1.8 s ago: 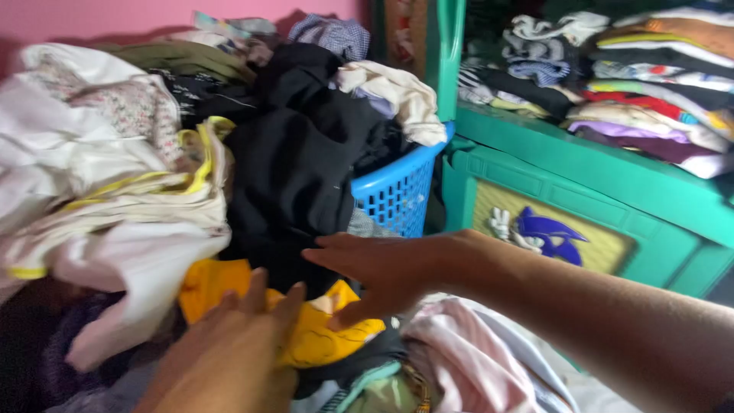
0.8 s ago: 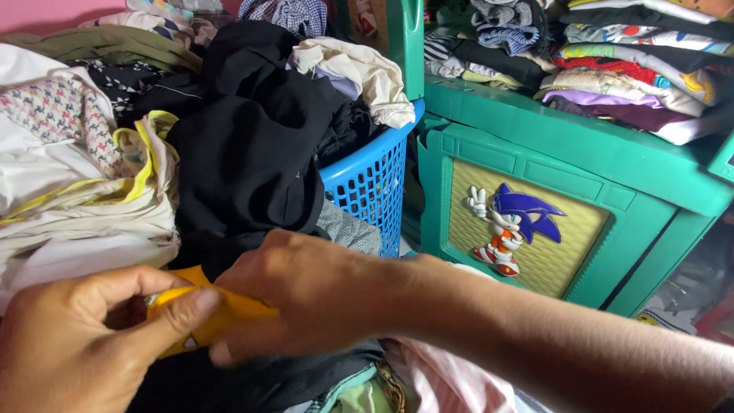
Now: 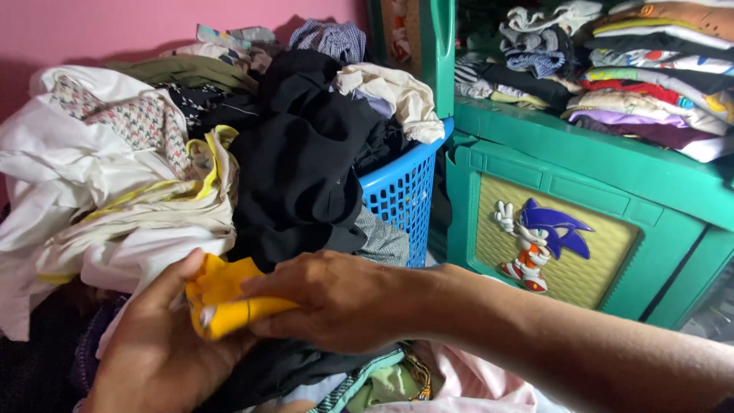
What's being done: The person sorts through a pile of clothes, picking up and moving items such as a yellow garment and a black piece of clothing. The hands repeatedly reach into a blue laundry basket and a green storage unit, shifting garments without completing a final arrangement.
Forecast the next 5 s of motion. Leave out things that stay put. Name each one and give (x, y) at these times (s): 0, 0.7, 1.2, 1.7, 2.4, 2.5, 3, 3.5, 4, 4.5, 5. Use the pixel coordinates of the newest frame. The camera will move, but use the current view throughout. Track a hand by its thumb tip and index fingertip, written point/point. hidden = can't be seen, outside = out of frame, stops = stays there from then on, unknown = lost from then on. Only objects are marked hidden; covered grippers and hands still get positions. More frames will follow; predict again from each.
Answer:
yellow printed garment: (229, 298) (222, 333) (244, 361) (267, 335) (271, 311) (288, 307) (297, 303) (281, 294) (271, 302) stops
large black garment: (300, 161) (300, 161) (300, 161) (304, 157) (298, 129) (297, 135) (292, 133) (300, 117) (301, 109) stops
left hand: (205, 254)/(224, 259) (195, 268)/(211, 275) (322, 234)/(326, 188) (314, 238)/(303, 245) (320, 160)/(300, 112) (341, 211)/(334, 158) (311, 217)/(312, 150) (283, 183)/(295, 147) (264, 172)/(281, 143) (267, 177)/(277, 138) (272, 179)/(284, 140)
right hand: (259, 330)/(238, 293) (273, 387)/(229, 364) (299, 412)/(240, 364) (315, 412)/(247, 371) (321, 403)/(249, 362) (326, 402)/(238, 370) (322, 401)/(240, 373) (319, 385)/(255, 379) (326, 397)/(258, 373) stops

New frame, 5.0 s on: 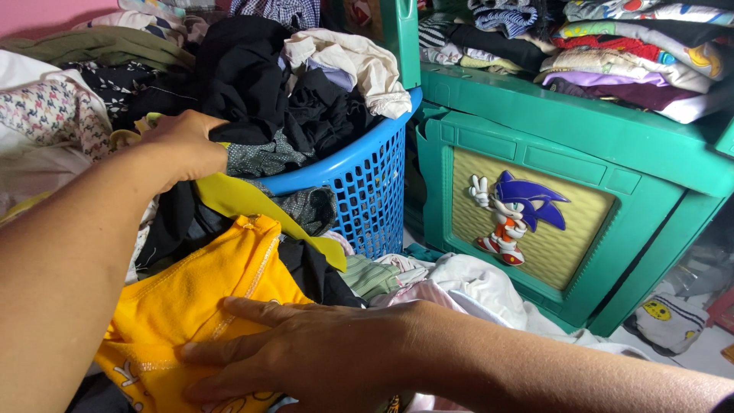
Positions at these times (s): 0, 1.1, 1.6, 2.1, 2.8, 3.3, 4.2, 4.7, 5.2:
yellow printed garment: (206, 313) (231, 303) (228, 307) (230, 307) (228, 309) (226, 312) stops
large black garment: (241, 83) (232, 103) stops
left hand: (215, 168)/(231, 122) (292, 163)/(253, 131) stops
right hand: outside/(185, 397) outside/(177, 392) (245, 408)/(182, 390) (240, 406)/(181, 390) outside/(179, 385) outside/(179, 384) outside/(178, 386) outside/(179, 386) (258, 411)/(179, 386)

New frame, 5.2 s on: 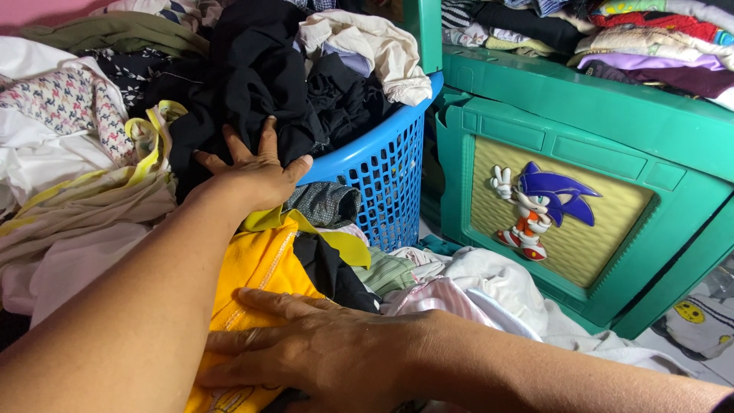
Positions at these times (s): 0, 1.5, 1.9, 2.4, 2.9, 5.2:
yellow printed garment: (241, 307) (264, 318) stops
large black garment: (249, 92) (248, 94) (246, 90) (250, 95) hidden (277, 158)
cream white garment: (378, 48) (378, 48) (378, 48) (378, 48) hidden (301, 83)
left hand: (308, 154)/(268, 120) (302, 155)/(269, 119) (285, 149)/(265, 120) (300, 151)/(269, 120) (316, 172)/(291, 152) (300, 95)/(277, 67)
right hand: (276, 408)/(196, 382) (369, 196)/(348, 141) (380, 203)/(345, 144) (360, 212)/(347, 150) (344, 207)/(330, 138) (352, 195)/(338, 142)

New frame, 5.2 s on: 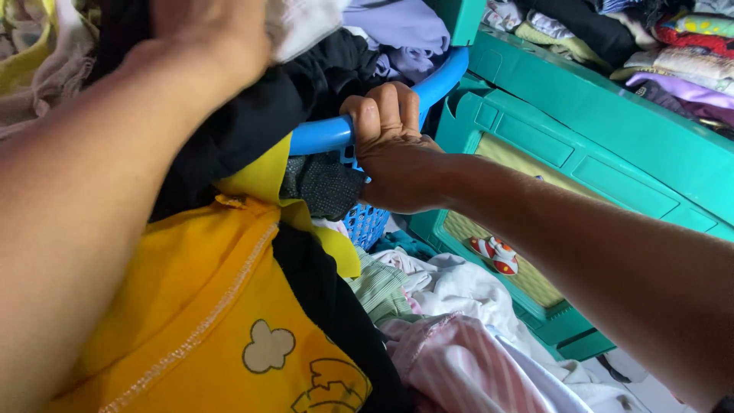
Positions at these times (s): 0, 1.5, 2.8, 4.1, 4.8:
large black garment: (252, 115) (260, 115) (190, 63) (192, 39) (166, 65)
cream white garment: (304, 23) (412, 63) (470, 57) stops
left hand: (300, 39)/outside (367, 74)/(365, 66) (359, 82)/(361, 61) (358, 108)/(354, 85) (340, 56)/(331, 54)
right hand: (344, 185)/(341, 114) (351, 183)/(340, 127) (366, 180)/(337, 106) (371, 183)/(340, 106) (373, 177)/(339, 108)

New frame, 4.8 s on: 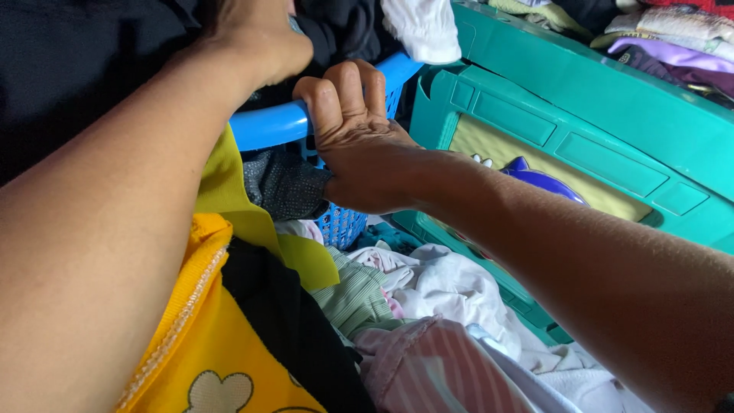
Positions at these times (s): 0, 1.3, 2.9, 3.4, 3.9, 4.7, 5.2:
large black garment: (97, 69) (92, 65) hidden (94, 54) (80, 45) (87, 50) (83, 34)
left hand: (295, 45)/(287, 44) (340, 34)/outside unknown
right hand: (341, 175)/(295, 103) (336, 174)/(311, 112) (342, 182)/(298, 106) (325, 186)/(302, 88) (464, 109)/(455, 63) (598, 68)/(619, 50) (556, 119)/(597, 74)

